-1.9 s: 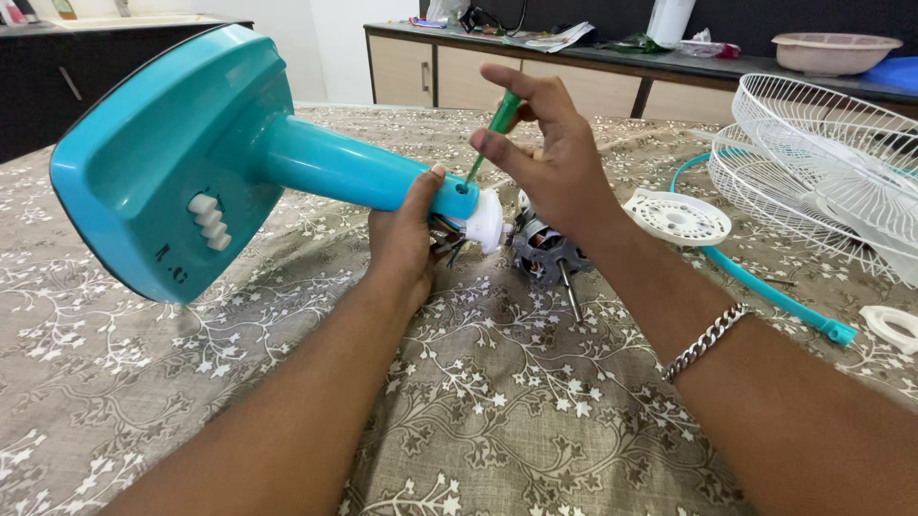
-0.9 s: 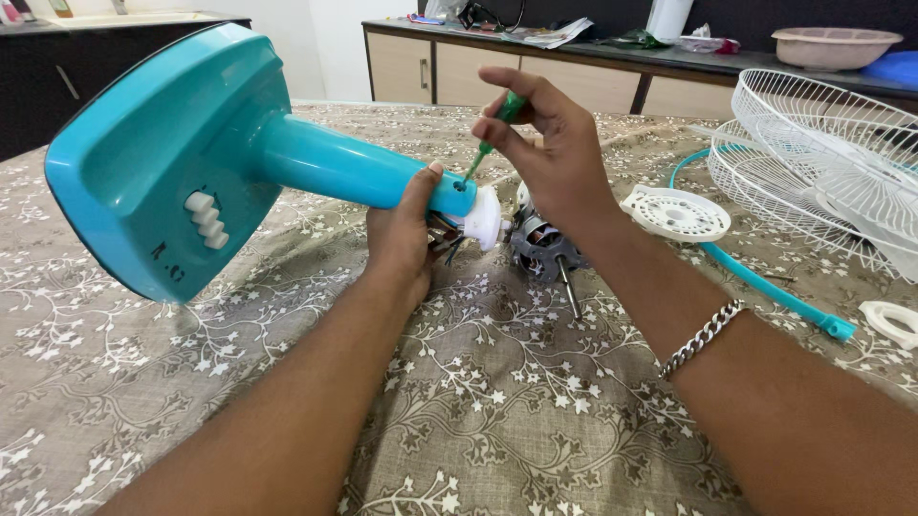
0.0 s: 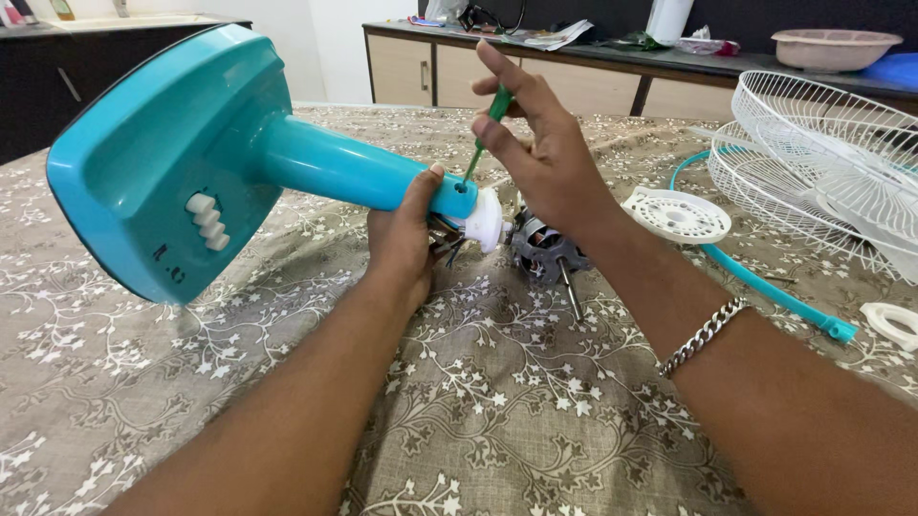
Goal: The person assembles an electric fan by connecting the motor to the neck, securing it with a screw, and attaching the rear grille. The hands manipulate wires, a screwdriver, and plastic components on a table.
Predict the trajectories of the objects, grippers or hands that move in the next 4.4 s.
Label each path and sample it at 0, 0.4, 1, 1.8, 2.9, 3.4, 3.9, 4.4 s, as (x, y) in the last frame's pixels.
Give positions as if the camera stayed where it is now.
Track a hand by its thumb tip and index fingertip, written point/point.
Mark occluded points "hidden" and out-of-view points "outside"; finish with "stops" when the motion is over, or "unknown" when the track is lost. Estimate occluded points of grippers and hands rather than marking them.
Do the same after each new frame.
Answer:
teal fan base and neck: (219, 165) (225, 171) (238, 156) (236, 164) (247, 190) (251, 191) (245, 190) (242, 185)
left hand: (435, 171)/(436, 181) (436, 173)/(435, 182) (427, 175)/(416, 174) (427, 176)/(415, 181) (433, 180)/(428, 185) (433, 179)/(432, 186) (430, 175)/(432, 182) (411, 171)/(427, 179)
right hand: (484, 130)/(483, 55) (477, 125)/(470, 76) (483, 113)/(473, 65) (481, 115)/(482, 65) (481, 118)/(480, 82) (483, 120)/(478, 81) (486, 119)/(485, 74) (491, 118)/(493, 65)

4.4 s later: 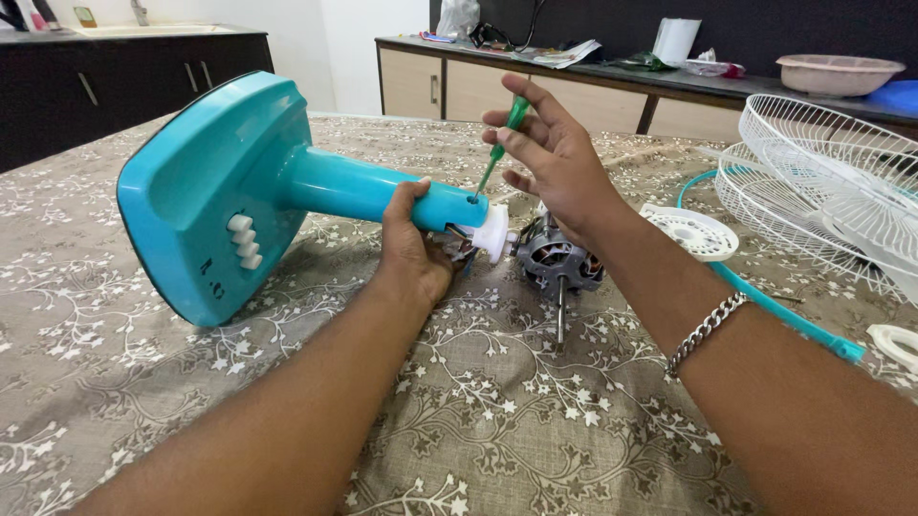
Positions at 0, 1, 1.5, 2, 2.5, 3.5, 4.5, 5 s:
teal fan base and neck: (258, 192) (243, 184) (247, 184) (244, 184) (246, 188) (250, 174) (256, 182) (257, 183)
right hand: (504, 134)/(507, 83) (491, 135)/(502, 80) (492, 143)/(492, 78) (496, 152)/(496, 86) (492, 151)/(489, 99) (474, 147)/(479, 78) (481, 149)/(476, 90) (476, 129)/(478, 79)

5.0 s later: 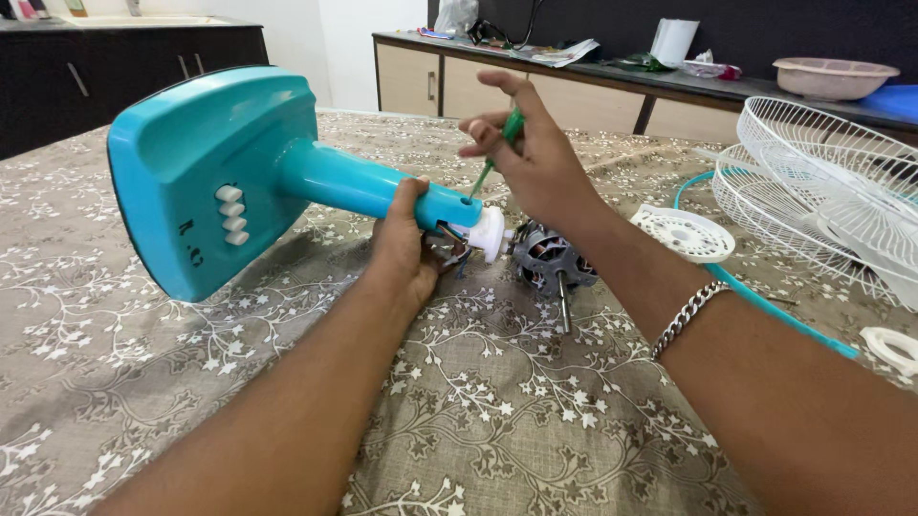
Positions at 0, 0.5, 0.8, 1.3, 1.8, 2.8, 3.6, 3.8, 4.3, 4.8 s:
teal fan base and neck: (254, 179) (257, 180) (253, 185) (254, 177) (253, 177) (268, 189) (267, 168) (259, 157) (253, 158) (269, 161)
grey metal fan motor: (554, 257) (554, 257) (554, 257) (554, 257) (554, 257) (554, 257) (557, 253) (537, 263) (512, 272) (512, 272)
green screwdriver: (498, 149) (494, 149) (495, 151) (489, 144) (484, 145) (628, 240) (634, 292) (646, 306) stops
left hand: (421, 179)/(426, 191) (421, 182)/(428, 195) (419, 182)/(430, 194) (423, 181)/(424, 191) (425, 181)/(423, 191) (407, 177)/(406, 188) (403, 159)/(417, 199) (391, 153)/(407, 187) (377, 157)/(397, 187) (393, 164)/(402, 194)
right hand: (476, 128)/(478, 78) (479, 138)/(472, 82) (491, 144)/(472, 93) (479, 148)/(477, 123) (459, 137)/(488, 135) (604, 227)/(621, 205) (628, 259)/(622, 260) (661, 256)/(658, 240) (695, 260)/(693, 246) (733, 282)/(738, 265)

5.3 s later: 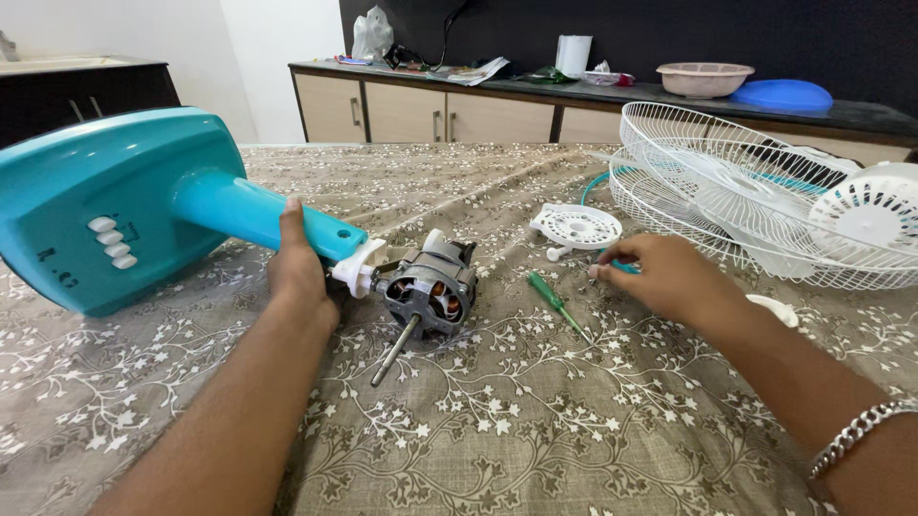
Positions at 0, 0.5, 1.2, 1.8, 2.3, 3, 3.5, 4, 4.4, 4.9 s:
small white plastic knob pin: (558, 252) (558, 252) (564, 251) (543, 240) (498, 275) (492, 285) stops
left hand: (290, 199)/(314, 225) (288, 201)/(313, 225) (275, 212)/(224, 240) (459, 233)/(451, 228) (465, 247)/(455, 242) (458, 239)/(455, 236) stops
right hand: (595, 273)/(599, 266) (565, 292)/(568, 284) (563, 264)/(564, 245) (544, 251)/(553, 238) (512, 283)/(507, 280) (500, 297)/(505, 281) (492, 302)/(499, 275) (491, 298)/(499, 283) (497, 290)/(501, 282) (498, 292)/(502, 281)

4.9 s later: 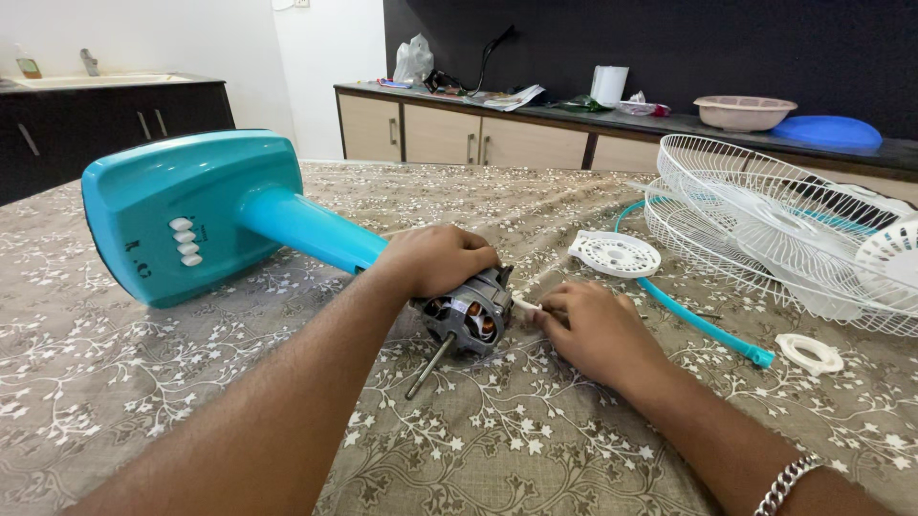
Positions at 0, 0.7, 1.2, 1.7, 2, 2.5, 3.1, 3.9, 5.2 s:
left hand: (495, 260)/(489, 257) (495, 258)/(487, 257) (494, 258)/(488, 256) (494, 258)/(488, 256) (495, 259)/(487, 257) (495, 260)/(488, 259) (494, 259)/(488, 255) (493, 258)/(487, 256) (474, 252)/(485, 261)

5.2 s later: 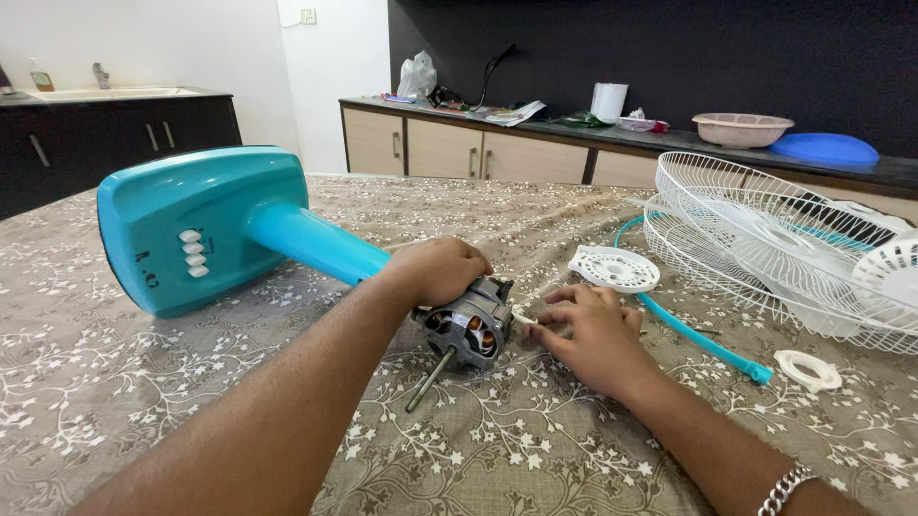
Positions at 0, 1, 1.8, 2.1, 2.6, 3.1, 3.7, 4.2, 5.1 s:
teal fan base and neck: (228, 231) (228, 231) (228, 231) (237, 233) (181, 253) (212, 242) (192, 258) (193, 262) (199, 265)
grey metal fan motor: (469, 321) (470, 320) (469, 328) (469, 317) (493, 275) (510, 264) (500, 275) stops
round white perforated motor cover: (617, 268) (617, 268) (617, 268) (617, 268) (617, 268) (617, 268) (617, 268) (617, 267) (508, 262)
left hand: (477, 267)/(488, 274) (482, 266)/(486, 275) (339, 254)/(339, 280) (370, 253)/(387, 262) (377, 229)/(381, 246) (472, 256)/(406, 187) (494, 325)/(481, 247) (499, 332)/(480, 251) (500, 327)/(466, 225)
right hand: (532, 335)/(538, 326) (526, 340)/(534, 327) (462, 391)/(463, 295) (445, 386)/(443, 368) (506, 278)/(501, 262) (517, 251)/(509, 237) (507, 275)/(499, 253) (621, 306)/(633, 278) (529, 215)/(520, 230)

